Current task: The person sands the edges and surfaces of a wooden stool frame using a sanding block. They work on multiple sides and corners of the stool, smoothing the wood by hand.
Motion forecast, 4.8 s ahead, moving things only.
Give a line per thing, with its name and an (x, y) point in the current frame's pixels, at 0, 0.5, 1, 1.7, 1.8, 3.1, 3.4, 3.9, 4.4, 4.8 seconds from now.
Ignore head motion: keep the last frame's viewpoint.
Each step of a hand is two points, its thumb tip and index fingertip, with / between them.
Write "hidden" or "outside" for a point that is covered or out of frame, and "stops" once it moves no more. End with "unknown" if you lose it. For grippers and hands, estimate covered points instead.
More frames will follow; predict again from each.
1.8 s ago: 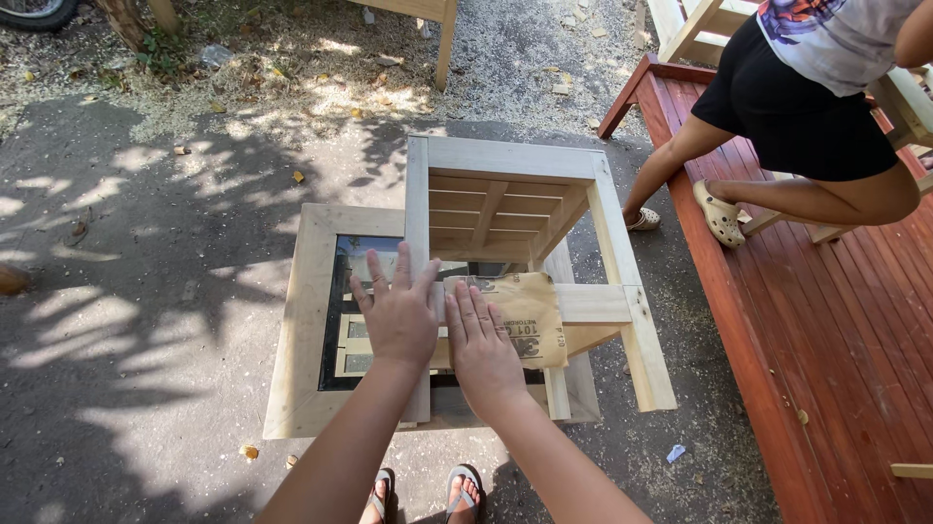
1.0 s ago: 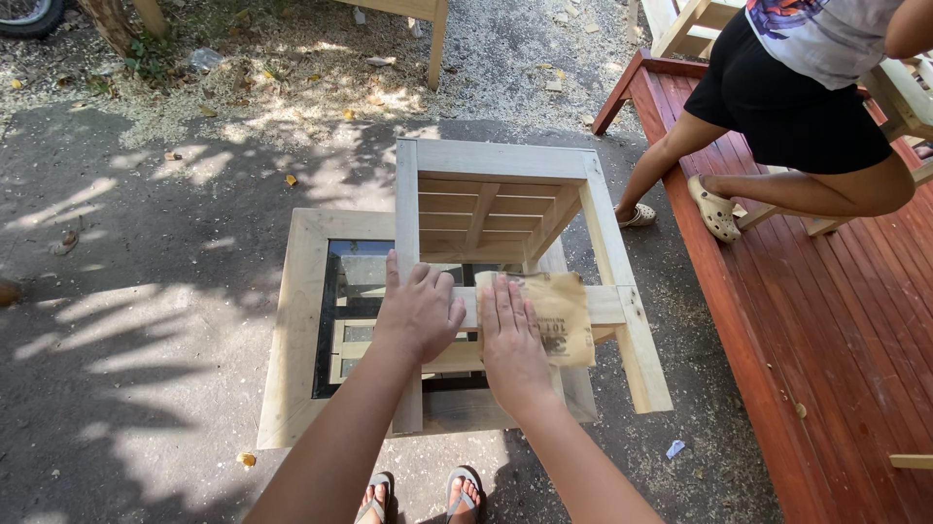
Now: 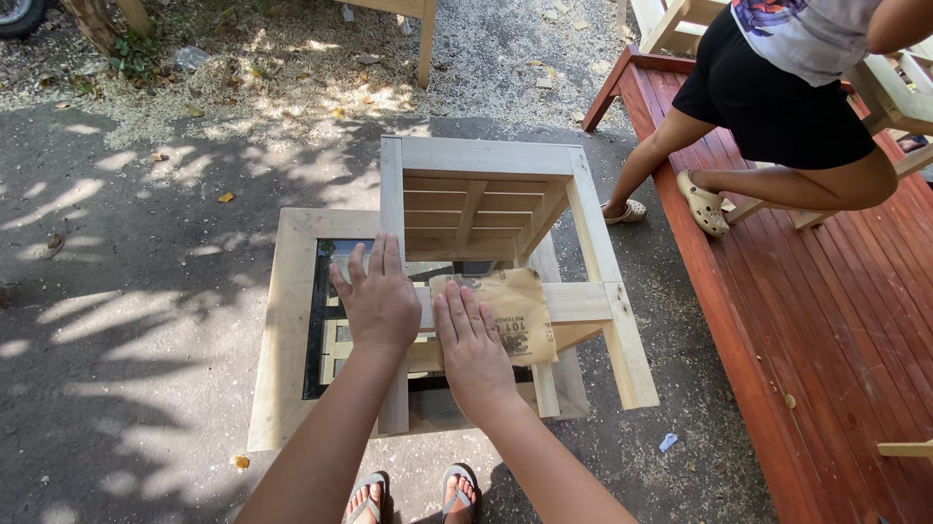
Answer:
tan and black sandpaper sheet: (494, 319) (492, 323) (503, 292) (490, 295) (532, 294) (459, 304) (538, 295) (537, 294) (536, 293) (515, 293)
left hand: (408, 270)/(394, 222) (395, 268)/(385, 219) (397, 272)/(386, 222) (392, 277)/(383, 230) stops
right hand: (452, 338)/(443, 288) (444, 341)/(435, 291) (498, 318)/(458, 287) (469, 301)/(462, 290) (507, 300)/(499, 293) (461, 317)/(441, 291) (527, 305)/(508, 289) (523, 302)/(509, 295) (525, 302)/(511, 289) (514, 303)/(506, 294)

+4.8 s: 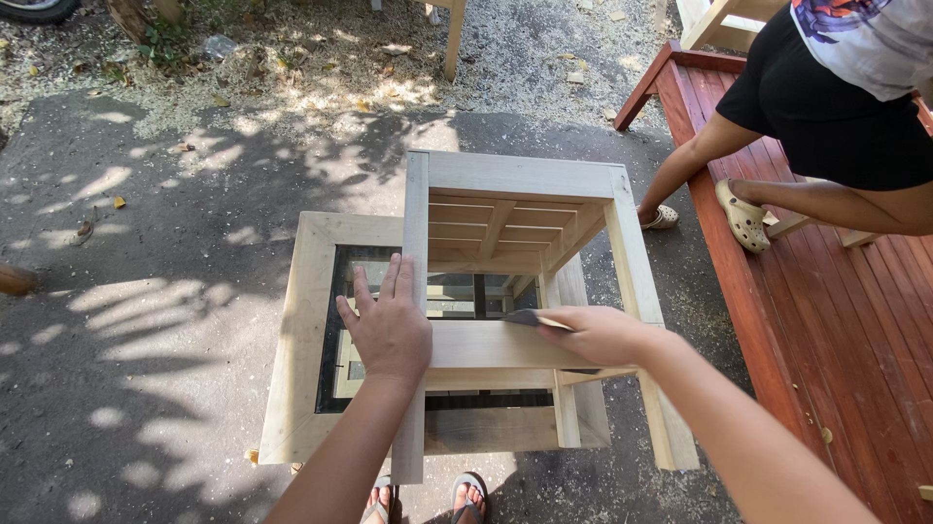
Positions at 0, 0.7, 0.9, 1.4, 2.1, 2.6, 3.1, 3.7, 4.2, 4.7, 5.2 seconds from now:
tan and black sandpaper sheet: (542, 322) (563, 317) (465, 328) (490, 344) (501, 348) (489, 329) (498, 352) (491, 332) (523, 351) (525, 323) (530, 330)
left hand: (408, 300)/(404, 253) (408, 298)/(403, 250) (407, 293)/(401, 247) (411, 288)/(403, 240) (418, 305)/(403, 261) (428, 302)/(405, 261) (431, 312)/(405, 264) (429, 305)/(405, 264) (415, 306)/(405, 262) (457, 331)/(443, 283) (469, 345)/(458, 292)
right hand: (541, 333)/(531, 321) (547, 329)/(539, 325) (466, 338)/(443, 308) (484, 374)/(451, 323) (456, 363)/(460, 308) (438, 358)/(437, 308) (444, 361)/(436, 309) (453, 357)/(446, 308) (475, 355)/(469, 306) (482, 346)/(482, 298) (489, 354)/(490, 305)

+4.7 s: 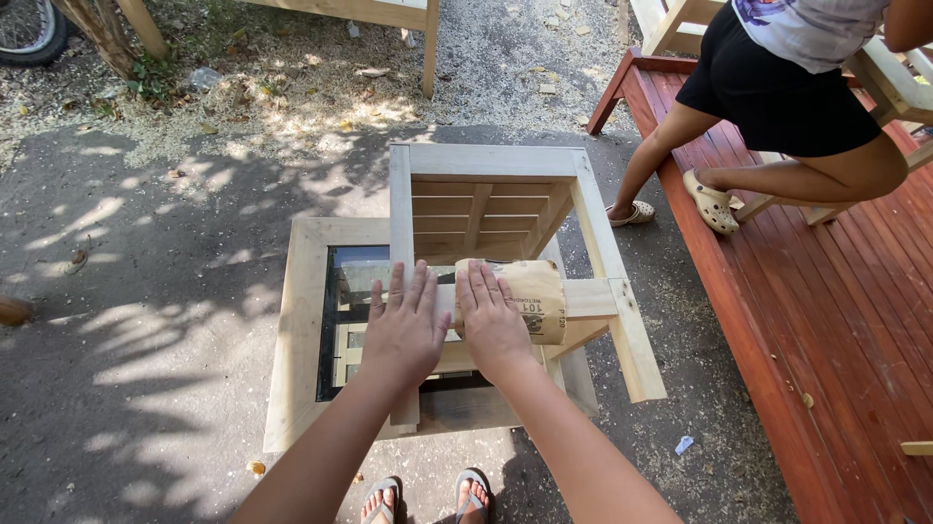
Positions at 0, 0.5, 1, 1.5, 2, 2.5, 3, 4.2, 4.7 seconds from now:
tan and black sandpaper sheet: (509, 301) (514, 307) (529, 324) (521, 310) (513, 308) (506, 332) (475, 311) (515, 306) (524, 302)
left hand: (445, 312)/(429, 269) (457, 325)/(444, 276) (448, 324)/(440, 280) (432, 295)/(414, 260) (410, 277)/(386, 247) (409, 278)/(386, 248) (412, 287)/(386, 250) (413, 278)/(398, 244) (459, 322)/(431, 269)
right hand: (470, 327)/(466, 281) (477, 333)/(475, 286) (486, 334)/(477, 288) (481, 335)/(473, 288) (481, 338)/(471, 288) (460, 339)/(454, 292) (432, 349)/(428, 300) (483, 331)/(474, 283) (493, 326)/(483, 278)

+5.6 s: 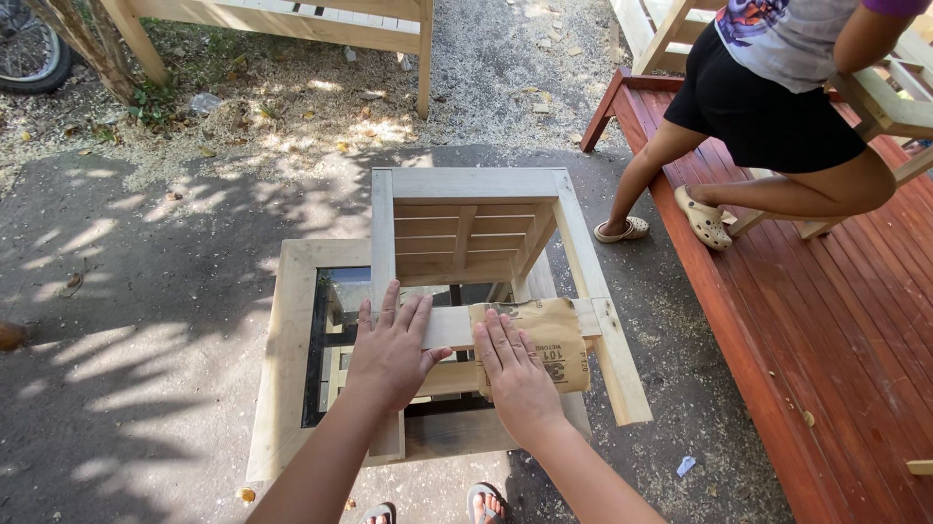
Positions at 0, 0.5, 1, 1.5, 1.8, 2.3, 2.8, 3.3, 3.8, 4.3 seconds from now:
tan and black sandpaper sheet: (528, 346) (521, 325) (523, 324) (543, 343) (536, 323) (554, 345) (543, 332) (508, 322) (502, 337) (552, 325)
left hand: (450, 347)/(424, 292) (450, 346)/(424, 293) (452, 347)/(424, 292) (451, 348)/(426, 293) (454, 348)/(426, 293) (453, 349)/(426, 292) (453, 351)/(426, 296) (456, 361)/(394, 270) stops
right hand: (487, 358)/(475, 309) (492, 354)/(476, 306) (495, 351)/(487, 303) (504, 357)/(493, 308) (509, 353)/(498, 304) (515, 355)/(504, 306) (503, 354)/(494, 304) (480, 355)/(472, 306) (469, 362)/(453, 312) (522, 357)/(512, 297)

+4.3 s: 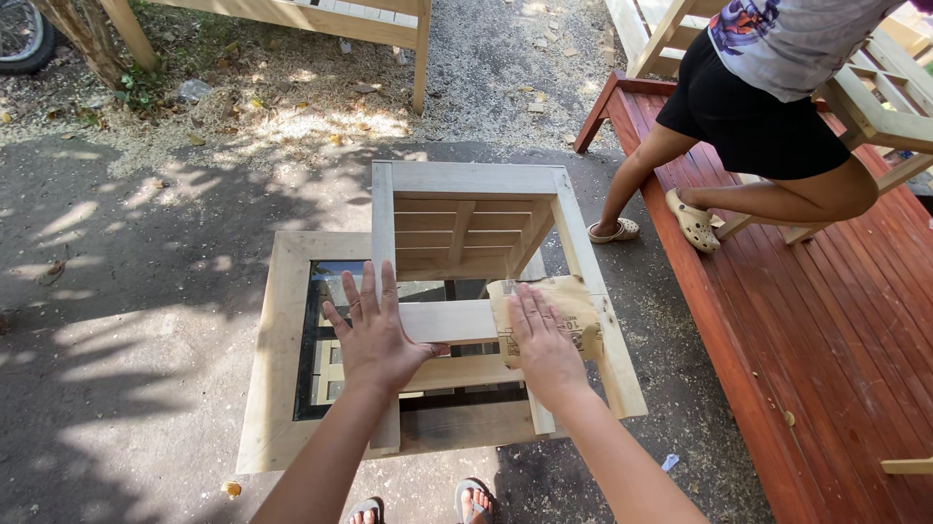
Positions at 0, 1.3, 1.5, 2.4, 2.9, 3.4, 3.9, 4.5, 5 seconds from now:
tan and black sandpaper sheet: (544, 320) (527, 330) (527, 319) (520, 279) (443, 329) (452, 330) (458, 329) (377, 302) (408, 315)
left hand: (449, 356)/(385, 267) (448, 357)/(412, 282) (444, 354)/(418, 287) (512, 288)/(504, 283) (450, 351)/(458, 292) (502, 333)/(497, 289) (512, 334)/(511, 294) (436, 285)/(418, 260) (464, 302)/(447, 270)
right hand: (513, 351)/(505, 292) (502, 346)/(490, 298) (505, 342)/(497, 292) (537, 306)/(523, 266) (552, 301)/(574, 263) (546, 297)/(561, 269) (553, 298)/(565, 272) (548, 285)/(555, 258) (536, 267)/(553, 240)

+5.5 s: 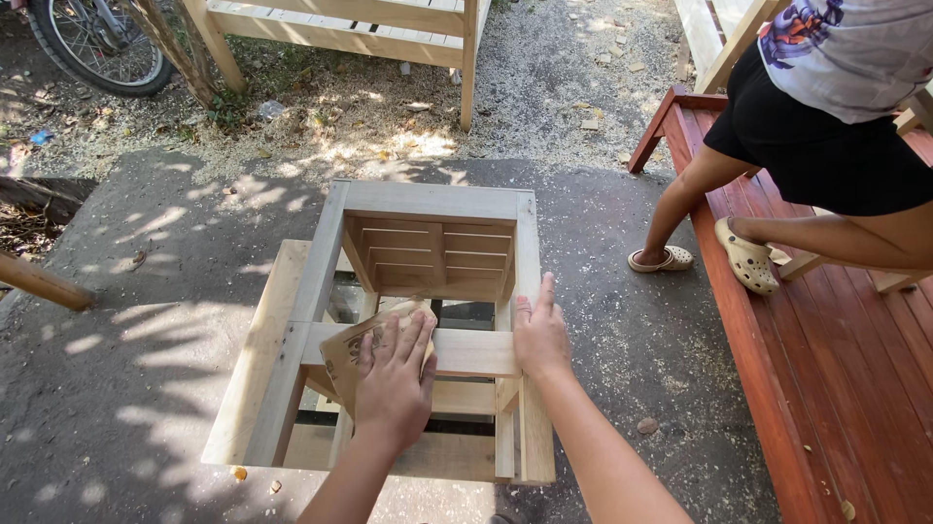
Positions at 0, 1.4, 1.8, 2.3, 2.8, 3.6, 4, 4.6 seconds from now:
tan and black sandpaper sheet: (378, 354) (351, 335) (437, 344) (452, 338) (466, 344) (401, 330) (395, 329) (385, 356)
left hand: (431, 348)/(424, 309) (401, 329)/(395, 302) (482, 332)/(471, 343) (485, 339)/(478, 344) (506, 346)/(500, 346) (449, 341)/(446, 300) (449, 326)/(439, 291) (445, 361)/(432, 316)
right hand: (520, 300)/(553, 275) (530, 347)/(555, 325) stops

